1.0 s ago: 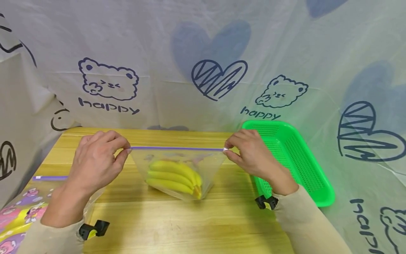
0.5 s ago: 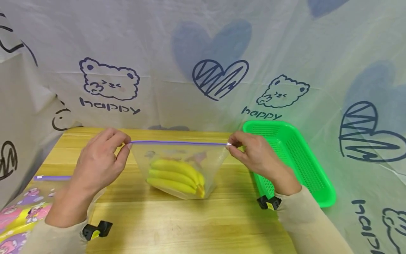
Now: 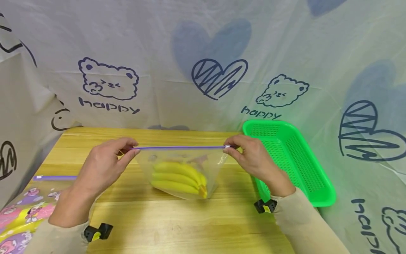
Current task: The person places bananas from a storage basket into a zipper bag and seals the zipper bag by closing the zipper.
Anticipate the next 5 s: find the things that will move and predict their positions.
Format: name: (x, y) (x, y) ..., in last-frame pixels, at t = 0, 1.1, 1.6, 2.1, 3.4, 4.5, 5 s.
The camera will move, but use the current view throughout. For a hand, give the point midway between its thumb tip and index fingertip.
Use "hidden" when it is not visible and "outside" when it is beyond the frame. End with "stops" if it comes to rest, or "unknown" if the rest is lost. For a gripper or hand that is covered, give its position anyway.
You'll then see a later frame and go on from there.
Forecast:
cartoon-printed zipper bag of bananas: (181, 171) (190, 166) (192, 170) (189, 188) (182, 181) (182, 176) (181, 175)
left hand: (139, 148) (145, 144) (185, 165) (186, 157) (161, 155) (171, 172) (123, 172)
right hand: (222, 148) (221, 145) (199, 149) (192, 153) (203, 182) (207, 176) (207, 177)

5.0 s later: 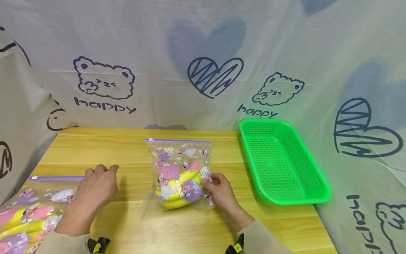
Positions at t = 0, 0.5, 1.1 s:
cartoon-printed zipper bag of bananas: (41, 214) (40, 205) hidden
left hand: (120, 172) (102, 166) unknown

